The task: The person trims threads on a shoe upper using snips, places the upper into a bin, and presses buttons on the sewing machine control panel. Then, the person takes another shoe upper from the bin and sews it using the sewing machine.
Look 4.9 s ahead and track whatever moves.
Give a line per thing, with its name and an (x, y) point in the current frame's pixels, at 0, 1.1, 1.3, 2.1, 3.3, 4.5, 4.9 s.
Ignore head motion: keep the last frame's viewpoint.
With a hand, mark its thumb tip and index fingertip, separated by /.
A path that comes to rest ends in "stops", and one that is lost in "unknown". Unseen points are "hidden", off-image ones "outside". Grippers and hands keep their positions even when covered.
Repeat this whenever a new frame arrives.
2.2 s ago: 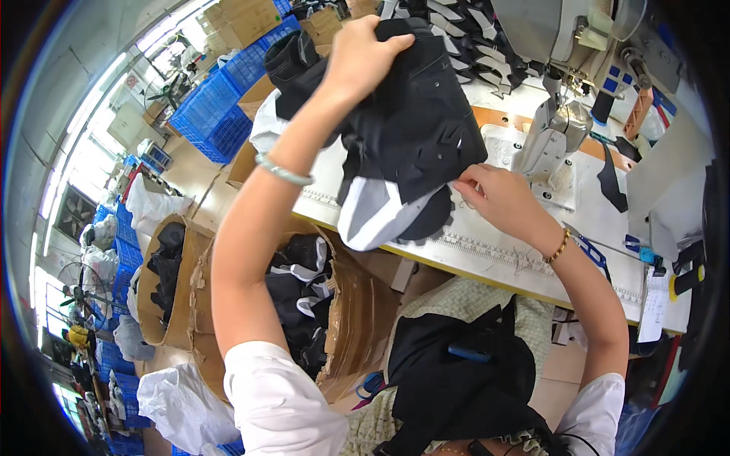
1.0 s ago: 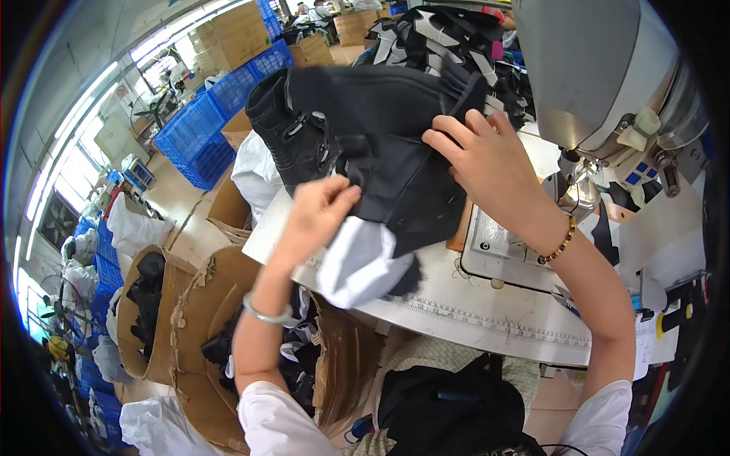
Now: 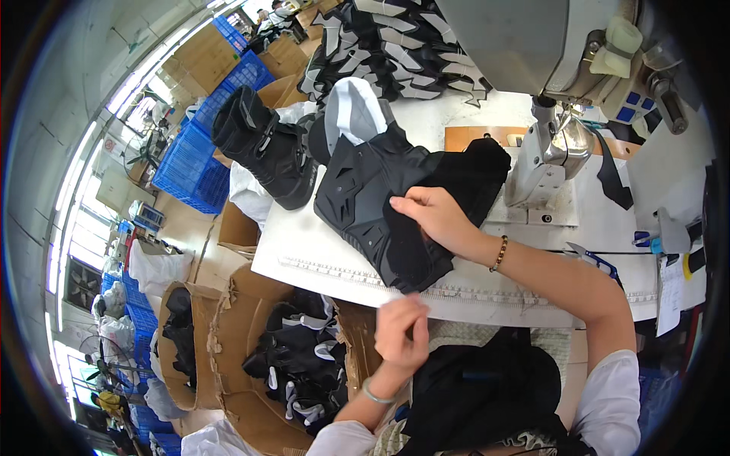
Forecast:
black boot upper with white lining: (394, 188) (395, 182) (395, 178) (399, 176) (396, 167) (457, 131) (487, 139)
left hand: (426, 313)/(423, 302) (375, 258)/(404, 253) (368, 256)/(399, 264) (362, 254)/(372, 271) (365, 247)/(374, 226) (445, 136)/(449, 116) (450, 146)/(458, 140)
right hand: (393, 203)/(407, 220) (390, 204)/(386, 202) (397, 194)/(394, 196) (396, 195)/(401, 202) (387, 179)/(399, 193) (536, 94)/(543, 88) (568, 123)/(581, 106)

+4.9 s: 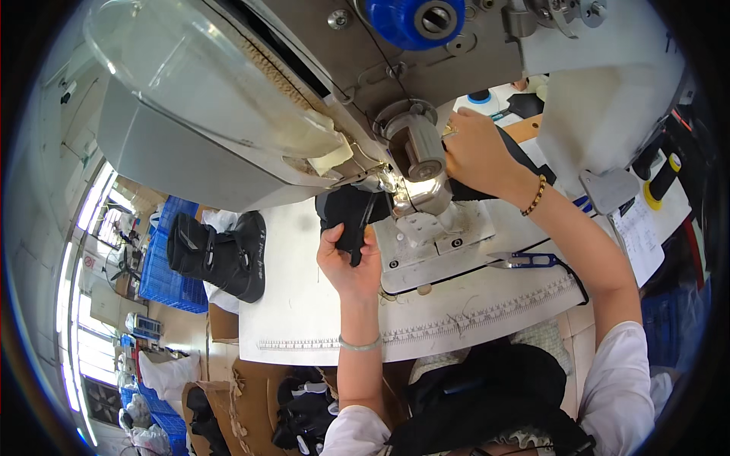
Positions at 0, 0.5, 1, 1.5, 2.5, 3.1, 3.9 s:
black boot upper with white lining: (356, 209) (361, 222) (371, 228) (374, 226) (381, 232) (382, 239) (384, 239)
left hand: (330, 226)/(337, 217) (360, 255)/(375, 231) (390, 272)/(409, 248) (375, 287)/(382, 260) (376, 257)/(388, 215) (376, 241)/(386, 218) (387, 259)/(393, 221)
right hand: (435, 150)/(441, 127) (443, 153)/(440, 137) (445, 158)/(439, 148) (441, 167)/(429, 154) (452, 167)/(446, 159) (406, 237)/(414, 242) (409, 235)/(413, 239)

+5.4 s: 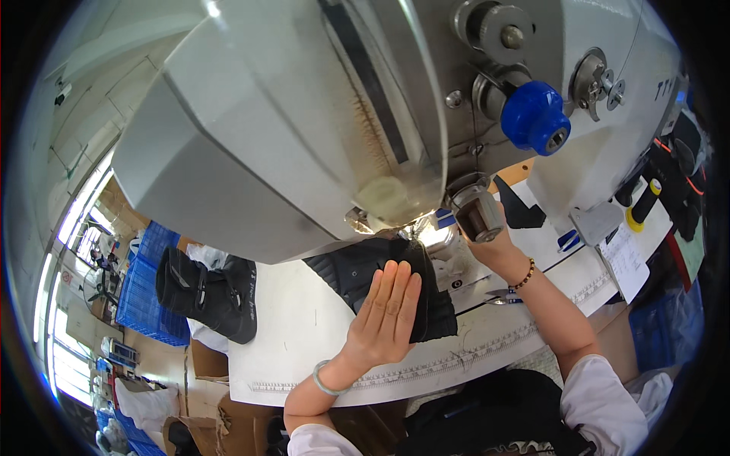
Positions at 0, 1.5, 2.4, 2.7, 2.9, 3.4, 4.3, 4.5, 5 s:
left hand: (399, 307)/(410, 274) (389, 314)/(408, 276) (378, 318)/(392, 280) (364, 328)/(385, 318) (357, 297)/(396, 278) (379, 302)/(377, 280) (356, 279)/(372, 261) (359, 286)/(379, 268) (372, 300)/(395, 278)
right hand: (453, 213)/(442, 211) (460, 216)/(445, 212) (444, 295)/(449, 283) (417, 303)/(409, 296) (419, 305)/(410, 296) (414, 296)/(417, 300) (401, 295)/(409, 296) (406, 297)/(412, 296) (422, 291)/(423, 291)

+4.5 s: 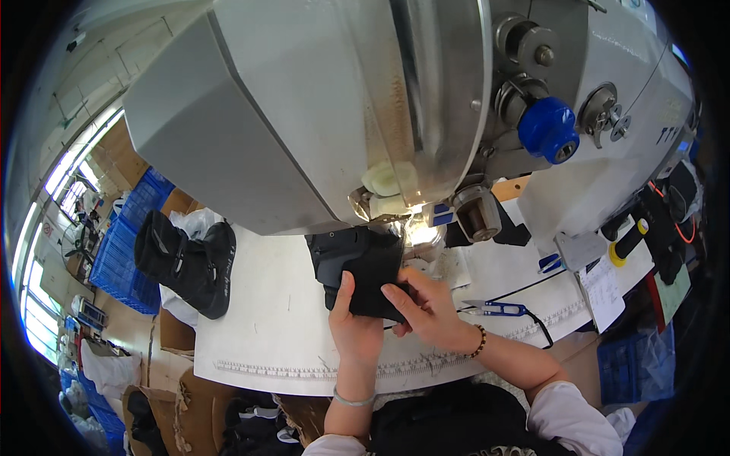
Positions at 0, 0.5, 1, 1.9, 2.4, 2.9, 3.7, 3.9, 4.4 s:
black boot upper with white lining: (359, 262) (362, 268) (343, 255) (336, 238) (340, 229) (329, 232) (353, 272) (350, 267) (344, 263)
left hand: (341, 276)/(363, 260) (352, 290)/(377, 273) (331, 310)/(360, 283) (359, 321)/(371, 302) (361, 318)/(384, 291) (347, 321)/(369, 292) (337, 341)/(351, 338) (372, 338)/(383, 300) (378, 311)/(396, 284)
right hand: (386, 292)/(392, 293) (403, 289)/(403, 289) (419, 277)/(421, 275) (415, 295)/(397, 285) (438, 295)/(402, 282) (424, 298)/(394, 290) (435, 282)/(409, 265) (415, 282)/(392, 274) (421, 288)/(404, 281)

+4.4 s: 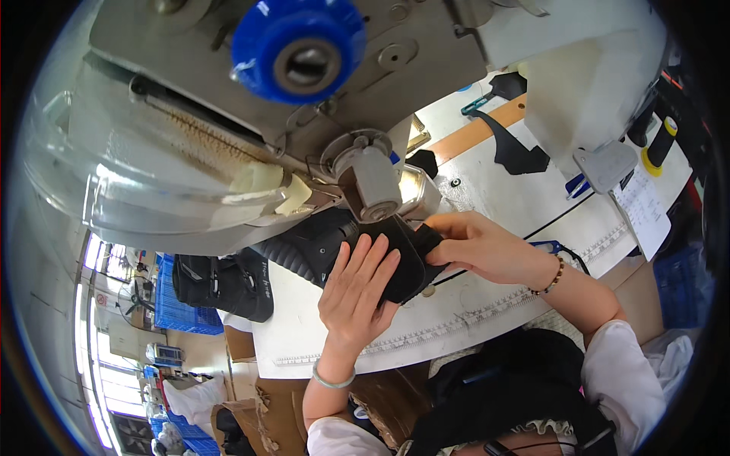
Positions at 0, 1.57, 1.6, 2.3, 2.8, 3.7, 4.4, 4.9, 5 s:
left hand: (385, 284)/(393, 254) (399, 290)/(400, 263) (401, 290)/(402, 262) (388, 279)/(396, 266) (389, 280)/(399, 275) (391, 263)/(392, 255) (385, 250)/(385, 236) (386, 247)/(387, 243) (387, 246)/(387, 245)
right hand: (424, 250)/(408, 245) (413, 239)/(396, 238) (411, 241)/(395, 240) (404, 245)/(395, 232) (411, 256)/(421, 226) (405, 239)/(435, 222) (428, 237)/(412, 230) (435, 239)/(415, 230) (434, 241)/(412, 231)

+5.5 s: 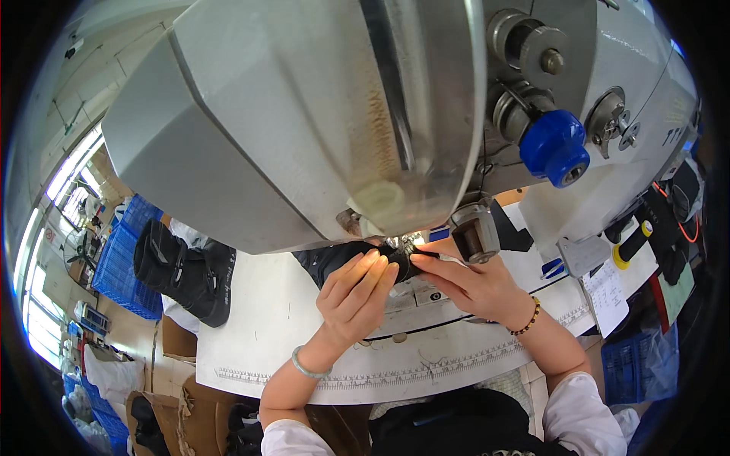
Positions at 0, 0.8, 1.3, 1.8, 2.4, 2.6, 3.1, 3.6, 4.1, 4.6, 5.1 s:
black boot upper with white lining: (336, 260) (338, 255) (325, 258) (324, 256) (320, 259) (315, 261) (306, 266) (296, 276) stops
left hand: (387, 273)/(392, 268) (390, 274)/(393, 273) (386, 266)/(391, 262) (376, 276)/(390, 259) (378, 273)/(391, 259) (369, 271)/(379, 257) (376, 272)/(384, 261) (378, 280)/(386, 258) (381, 298)/(374, 275) (271, 316)/(217, 301) (267, 313)/(211, 299)
right hand: (432, 282)/(422, 263) (429, 282)/(423, 266) (429, 263)/(433, 251) (436, 268)/(435, 252) (428, 253)/(435, 248) (434, 257)/(439, 248) (447, 269)/(432, 243) (452, 267)/(437, 250) (460, 275)/(452, 249) (389, 322)/(382, 306) (387, 325)/(385, 314)

